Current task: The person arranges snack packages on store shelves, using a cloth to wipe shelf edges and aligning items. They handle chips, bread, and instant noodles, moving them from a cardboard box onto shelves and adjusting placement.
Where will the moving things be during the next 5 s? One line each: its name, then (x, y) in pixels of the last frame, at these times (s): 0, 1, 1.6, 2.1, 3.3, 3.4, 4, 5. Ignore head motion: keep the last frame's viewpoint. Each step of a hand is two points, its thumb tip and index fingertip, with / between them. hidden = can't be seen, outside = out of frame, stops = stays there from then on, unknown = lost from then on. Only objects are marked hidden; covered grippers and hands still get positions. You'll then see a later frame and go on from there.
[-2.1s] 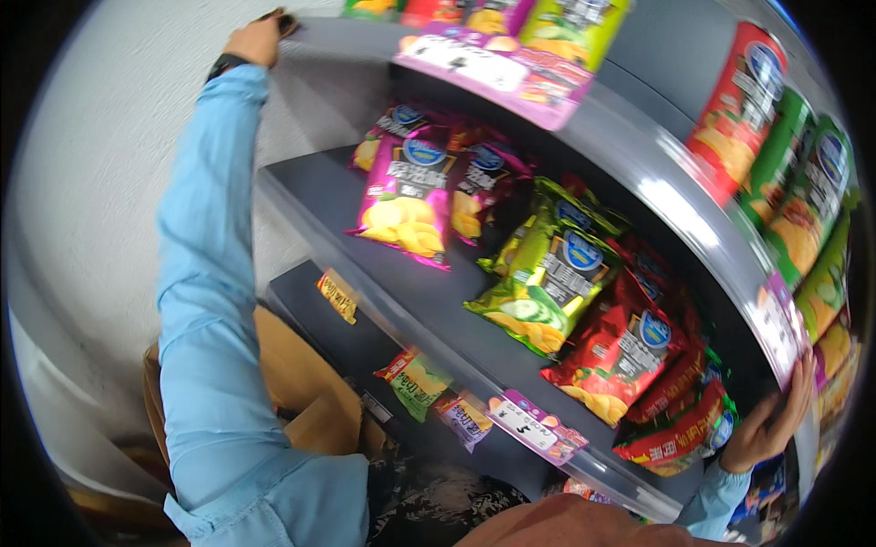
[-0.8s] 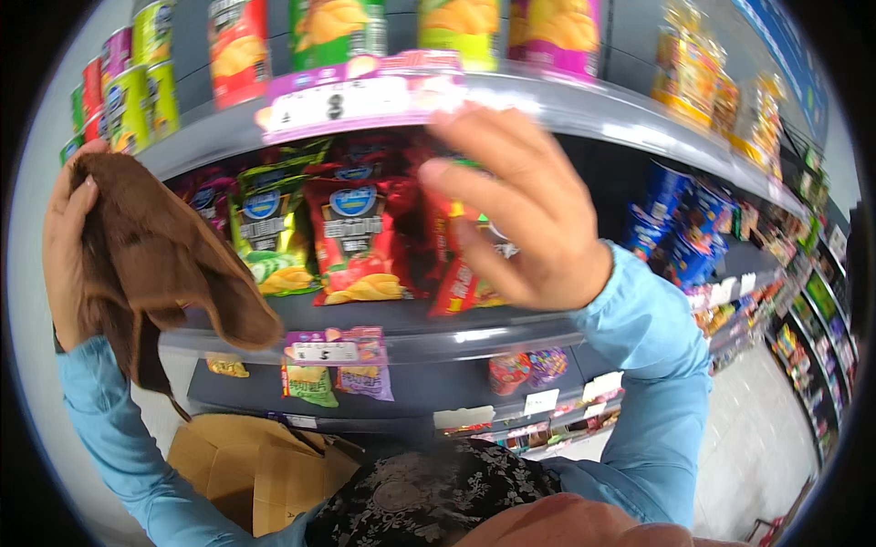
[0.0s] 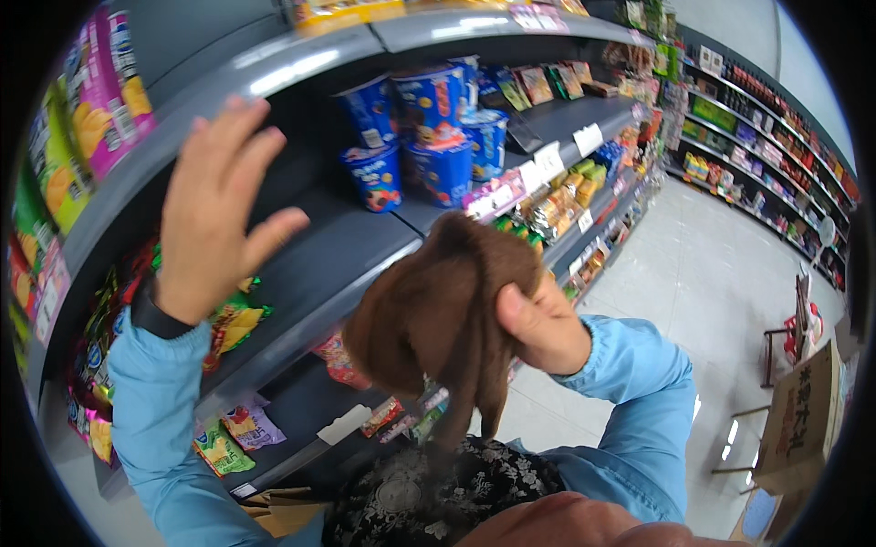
brown cleaning cloth: (445, 315) (714, 314) (764, 284) (748, 208) (636, 58) (634, 58) (639, 52) (642, 53)
bread bag with green bottom band: hidden hidden hidden hidden (588, 9) (588, 9) (588, 9) outside
left hand: (277, 210)/(269, 130) (244, 136)/(244, 68) (545, 48)/outside (600, 50)/(602, 13) (531, 42)/(530, 1) (533, 42)/(530, 1) (556, 39)/(533, 2) outside
right hand: (510, 294)/(447, 280) (776, 307)/(763, 284) (786, 286)/(781, 269) (770, 201)/(766, 183) (624, 51)/(618, 38) (627, 48)/(620, 37) (631, 24)/(625, 26) (638, 35)/(629, 30)

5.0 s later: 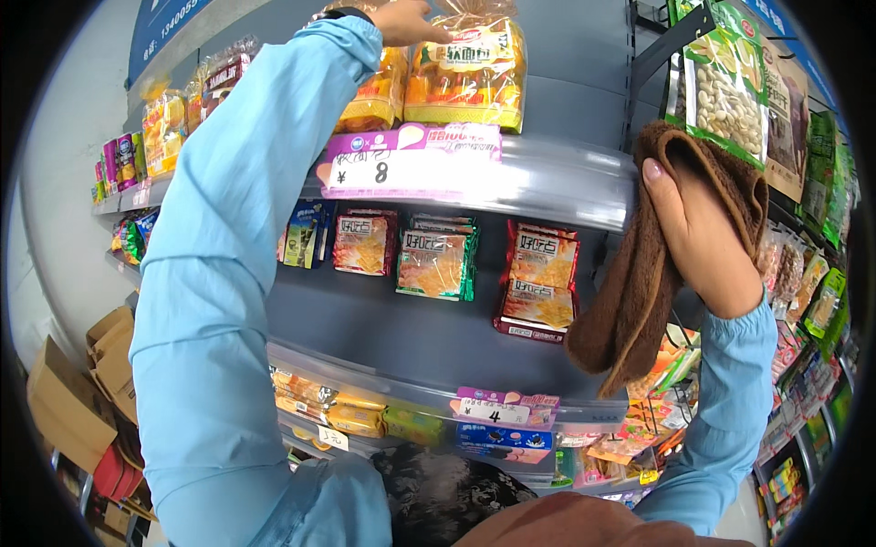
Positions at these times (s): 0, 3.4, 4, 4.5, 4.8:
brown cleaning cloth: (657, 260) (686, 269) (738, 188) (501, 61) (419, 98)
bread bag with green bottom band: (465, 71) (392, 247) (358, 256) stops
left hand: (431, 37)/(413, 8) (387, 250)/(361, 196) (247, 116)/(231, 90) (277, 128)/(285, 88) (275, 131)/(279, 96)
right hand: (647, 169)/(650, 155) (730, 154)/(723, 136) (751, 69)/(742, 68) (531, 7)/(559, 28) (471, 117)/(502, 131)

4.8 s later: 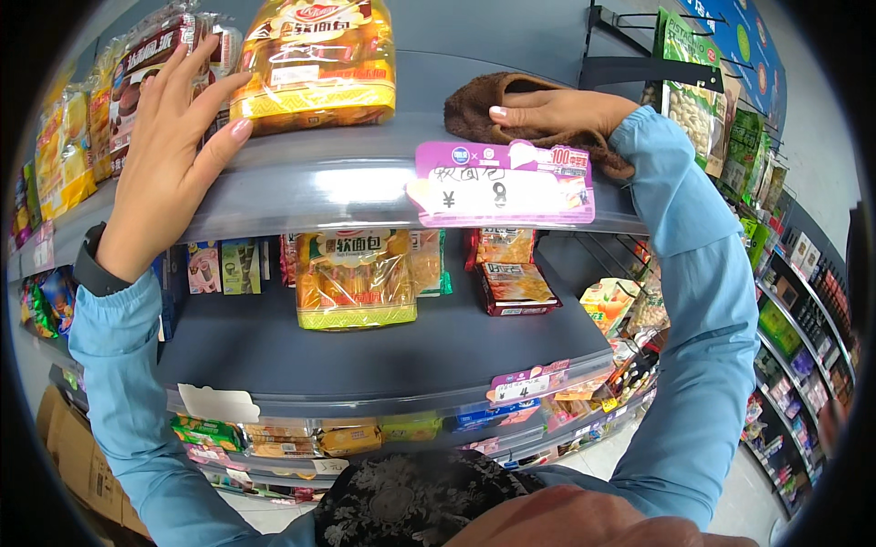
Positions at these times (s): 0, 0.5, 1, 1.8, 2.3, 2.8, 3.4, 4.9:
brown cleaning cloth: (527, 112) (548, 118) (443, 111) (566, 133) (537, 132) (526, 127) (444, 112) (444, 112)
bread bag with yellow bottom band: (318, 63) (318, 63) (318, 63) (318, 63) (318, 63) (318, 63) (301, 68) (568, 59)
left hand: (229, 127)/(230, 74) (222, 131)/(222, 87) (207, 142)/(215, 98) (208, 141)/(221, 96) (204, 138)/(219, 97) (224, 130)/(236, 91) (257, 130)/(245, 135) (407, 52)/(395, 46)
right hand: (491, 117)/(492, 126) (555, 136)/(535, 115) (426, 118)/(426, 117) (553, 136)/(565, 139) (580, 155)/(576, 143) (552, 121)/(532, 115) (378, 30)/(406, 23) (588, 45)/(617, 23)

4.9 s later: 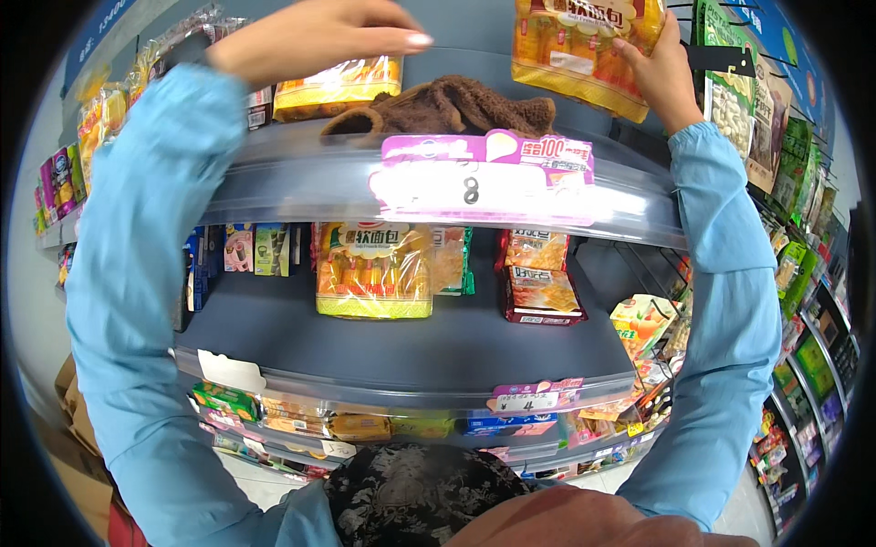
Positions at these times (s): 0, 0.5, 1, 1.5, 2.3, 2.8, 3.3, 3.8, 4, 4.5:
brown cleaning cloth: (445, 109) (372, 118) (380, 121) (383, 122) (336, 115) stops
bread bag with yellow bottom band: (586, 49) (591, 68) (522, 41) (527, 64) (437, 78) stops
bread bag with yellow bottom band: (337, 85) (337, 85) (337, 85) (337, 85) (337, 85) (322, 48) (357, 23) (546, 26) (549, 44) (549, 63)
left hand: (407, 50)/(405, 45) (381, 116)/(382, 115) (401, 115)/(405, 108) (394, 112)/(390, 103) (304, 32)/(300, 51) (278, 125)/(289, 133) (283, 128)/(291, 132) (258, 128)/(276, 120) (251, 127)/(272, 122) (257, 128)/(277, 115)
right hand: (619, 39)/(648, 14) (615, 57)/(643, 36) (569, 45)/(582, 31) (567, 75)/(598, 57) (497, 2)/outside (384, 50)/(435, 44) outside (595, 30)/(600, 33) (598, 61)/(599, 63) (581, 56)/(607, 33)

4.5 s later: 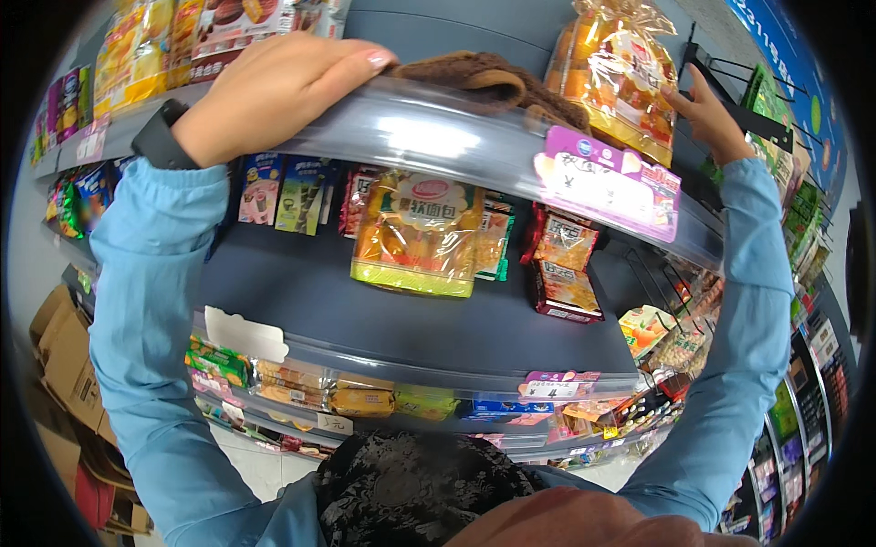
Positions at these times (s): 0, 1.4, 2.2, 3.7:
brown cleaning cloth: (479, 82) (500, 82) (428, 79) (806, 240)
bread bag with yellow bottom band: (623, 85) (619, 106) stops
left hand: (369, 62)/(377, 57) (221, 72)/(245, 33) (211, 70)/(241, 38) (221, 60)/(246, 39)
right hand: (651, 88)/(671, 71) (466, 77)/(475, 69) (451, 96)/(426, 85) unknown

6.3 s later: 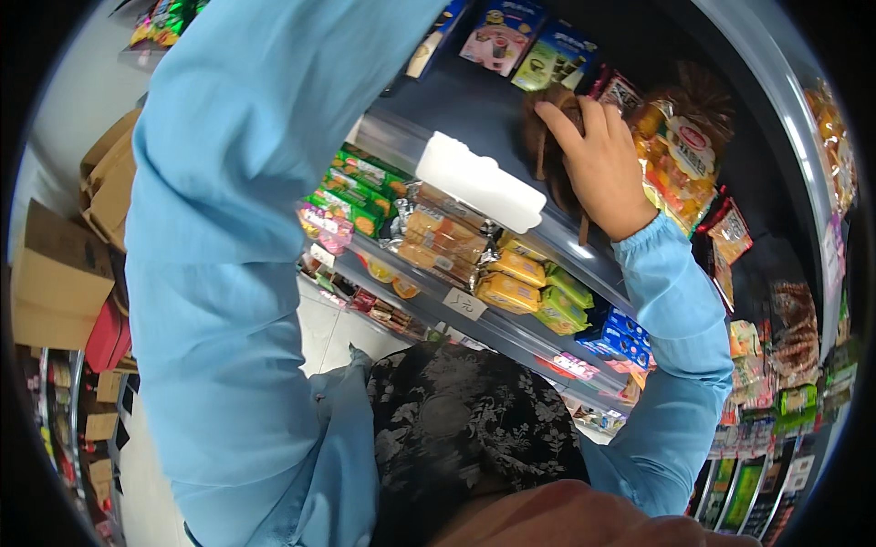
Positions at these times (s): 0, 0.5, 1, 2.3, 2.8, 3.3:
brown cleaning cloth: (554, 144) (577, 167) stops
bread bag with green bottom band: (677, 153) (671, 154) (659, 152) (757, 456) hidden hidden
right hand: (570, 147)/(539, 105) (672, 162)/(706, 135) (676, 178)/(693, 183) (784, 442)/(792, 386) unknown

